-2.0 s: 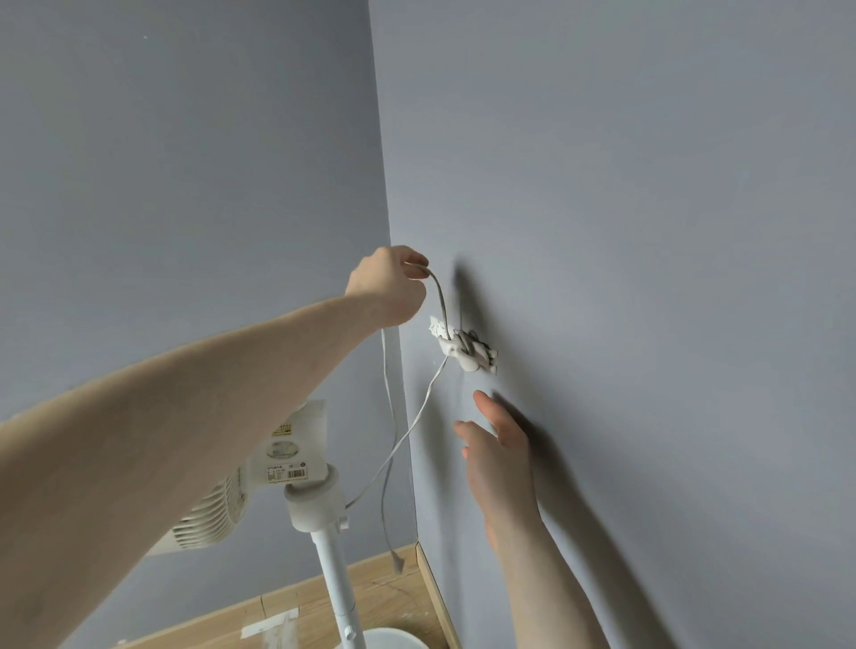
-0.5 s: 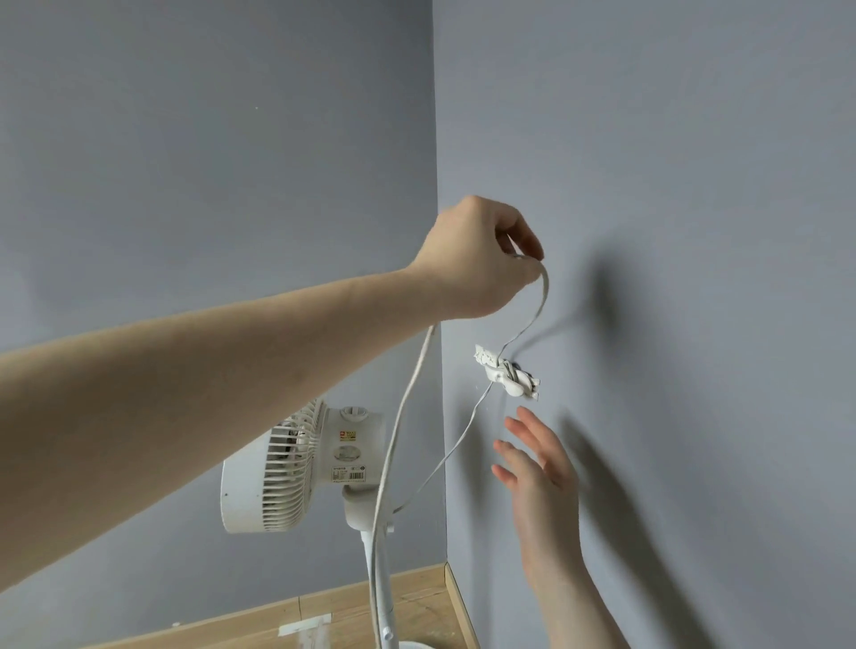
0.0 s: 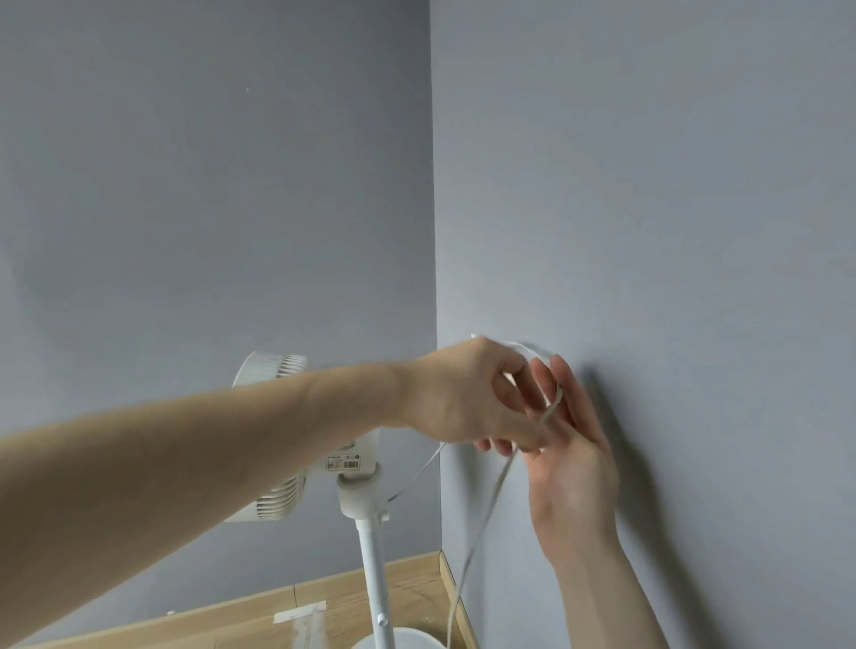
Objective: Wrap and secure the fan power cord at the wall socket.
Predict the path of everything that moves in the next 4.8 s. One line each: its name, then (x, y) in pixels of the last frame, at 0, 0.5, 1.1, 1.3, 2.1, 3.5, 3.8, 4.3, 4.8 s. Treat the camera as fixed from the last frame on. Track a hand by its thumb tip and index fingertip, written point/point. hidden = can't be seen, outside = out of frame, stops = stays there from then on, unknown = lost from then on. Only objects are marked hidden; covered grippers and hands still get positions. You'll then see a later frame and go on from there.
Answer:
white fan power cord with plug: (548, 408) (548, 375) (534, 409) (529, 408) (508, 395) (488, 342) (490, 339) (493, 335) (475, 312)
left hand: (547, 437)/(537, 414) (473, 416)/(479, 349) (473, 408)/(504, 347) (471, 404)/(505, 349) (454, 389)/(474, 352) (454, 350)/(473, 316) (472, 317)/(476, 312) (479, 317)/(466, 325) (443, 273)/(438, 273)
right hand: (539, 410)/(548, 363) (572, 443)/(577, 404) (514, 472)/(534, 447) (502, 463)/(519, 440) (481, 433)/(499, 394) (497, 419)/(501, 382) (500, 429)/(508, 391) (512, 427)/(515, 393) (495, 434)/(497, 402)

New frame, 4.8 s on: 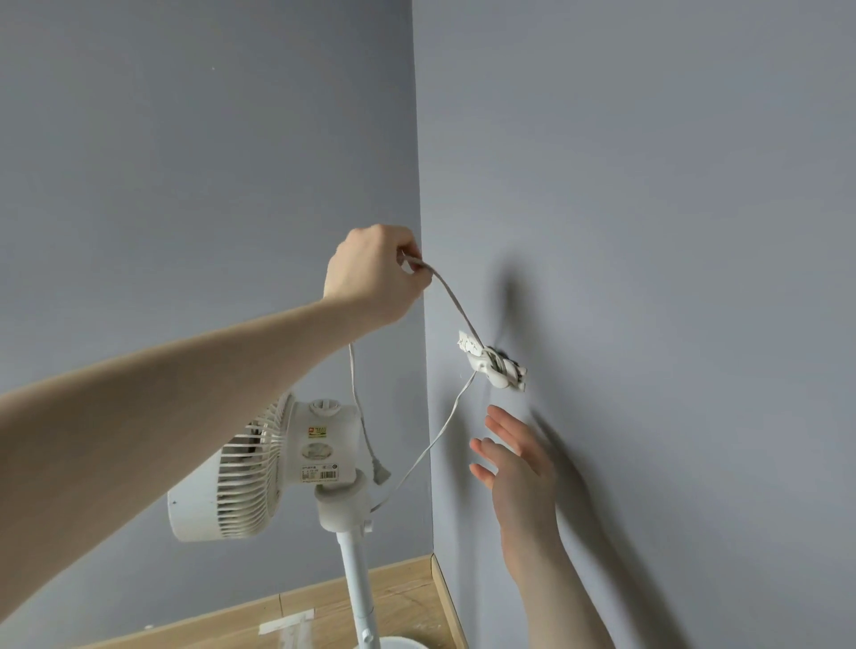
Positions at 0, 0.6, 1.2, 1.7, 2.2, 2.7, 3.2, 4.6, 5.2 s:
white fan power cord with plug: (459, 308) (486, 360) (502, 356) (502, 383) (512, 376) (519, 390) (501, 398) (471, 374) (475, 333)
left hand: (422, 265)/(417, 265) (482, 343)/(476, 362) (472, 413)/(482, 411) (470, 409)/(480, 353) (470, 402)/(475, 353) (462, 408)/(482, 343) (443, 406)/(472, 352) (430, 371)/(442, 355) (443, 325)/(473, 300)
right hand: (482, 444)/(484, 408) (508, 418)/(511, 383) (524, 408)/(517, 376) (528, 443)/(507, 400) (527, 450)/(514, 397) (512, 454)/(514, 403) (478, 455)/(485, 416) (478, 403)/(478, 375) (492, 410)/(496, 382)

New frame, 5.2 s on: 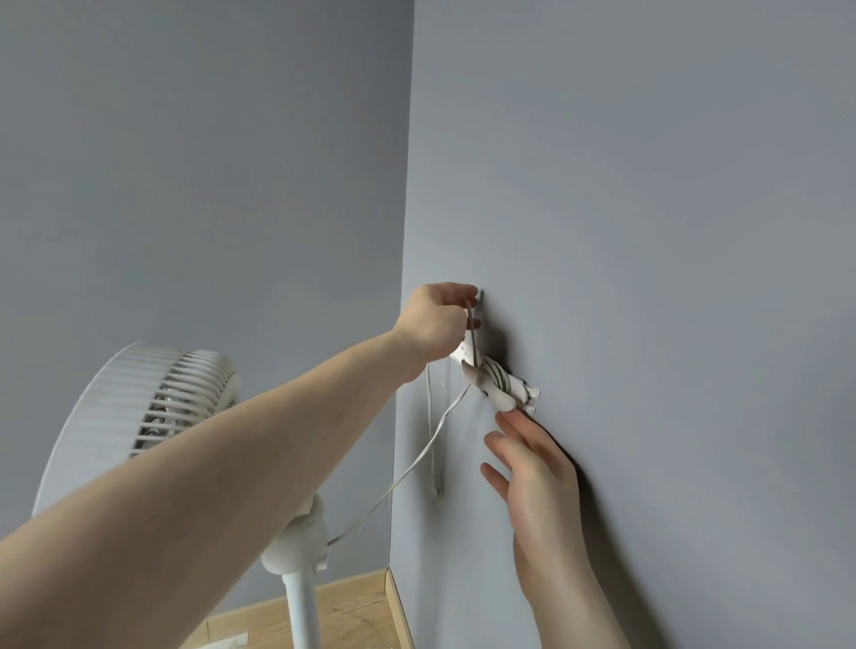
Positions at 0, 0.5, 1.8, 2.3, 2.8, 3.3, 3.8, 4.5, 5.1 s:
white fan power cord with plug: (473, 341) (487, 338) (498, 385) (495, 386) (469, 362) (474, 319) (499, 329) (561, 409) (530, 436)
left hand: (437, 329)/(473, 300) (449, 321)/(493, 287) (425, 429)/(452, 432) (444, 447)/(470, 459) (443, 348)/(447, 351) (448, 261)/(445, 257) (508, 288)/(494, 295) (447, 420)/(483, 348) (446, 430)/(509, 378)
right hand: (497, 443)/(502, 406) (492, 441)/(496, 409) (472, 440)/(489, 393) (465, 440)/(480, 384) (481, 438)/(481, 389) (477, 436)/(498, 384) (492, 445)/(504, 393) (584, 504)/(597, 461) (490, 534)/(512, 489)

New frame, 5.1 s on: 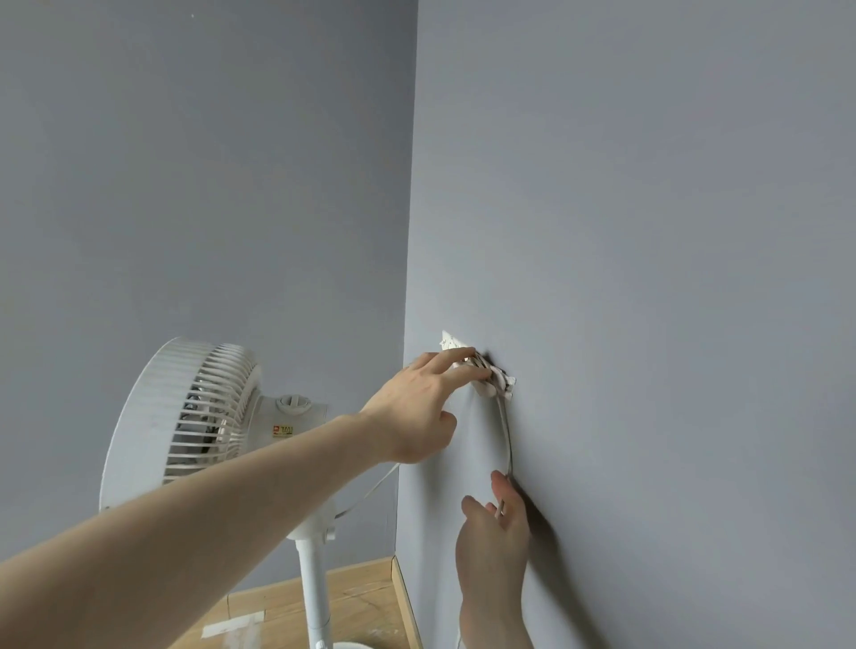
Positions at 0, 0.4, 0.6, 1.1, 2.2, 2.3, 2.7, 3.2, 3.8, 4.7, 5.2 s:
white fan power cord with plug: (506, 418) (491, 417) (487, 419) (482, 408) (451, 338) (455, 334) (471, 324) (454, 336) (524, 383) (505, 411) (496, 413)
left hand: (434, 411)/(488, 368) (420, 391)/(462, 345) (407, 389)/(420, 353) (407, 437)/(430, 433) (419, 317)/(446, 298) (428, 313)/(454, 295) (446, 298)/(474, 277) (427, 308)/(426, 305) (500, 355)/(498, 373) (427, 413)/(483, 371) (410, 406)/(439, 358)
right hand: (470, 499)/(491, 463) (450, 481)/(469, 453) (446, 469)/(463, 443) (445, 443)/(456, 416) (465, 432)/(474, 391) (466, 433)/(479, 393) (468, 449)/(482, 405) (467, 456)/(481, 412) (522, 431)/(504, 423) (460, 483)/(488, 454) (453, 454)/(469, 438)

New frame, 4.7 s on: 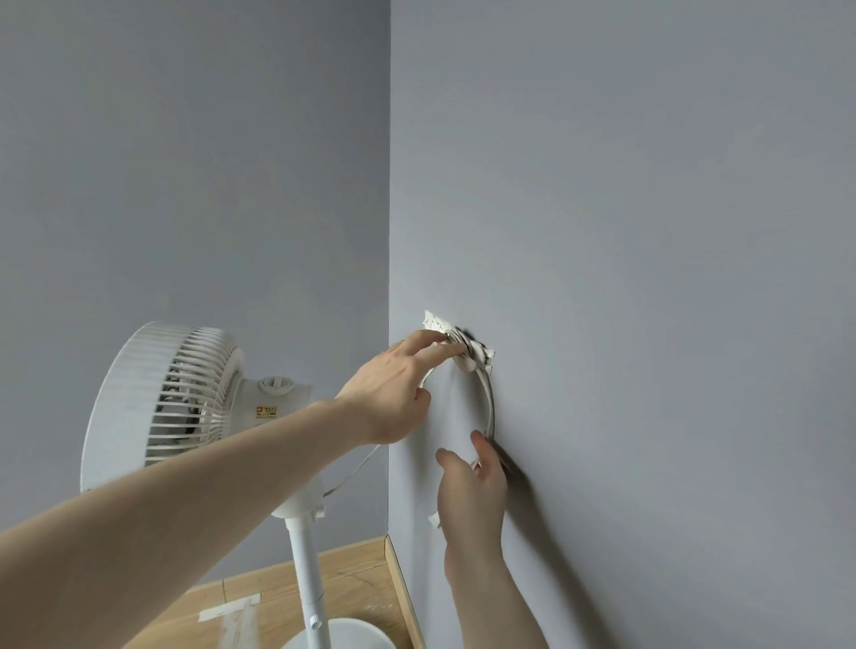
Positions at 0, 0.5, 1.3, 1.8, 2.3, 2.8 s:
white fan power cord with plug: (486, 381) (477, 385) (465, 383) (433, 327) (445, 310) (491, 347)
left hand: (409, 387)/(463, 343) (392, 381)/(421, 334) (396, 406)/(420, 397) (402, 325)/(419, 304) (414, 305)/(447, 272) (444, 392)/(493, 360)
right hand: (442, 452)/(470, 424) (436, 427)/(452, 411) (424, 396)/(437, 378) (443, 409)/(455, 376) (459, 416)/(471, 379) (466, 458)/(477, 417)

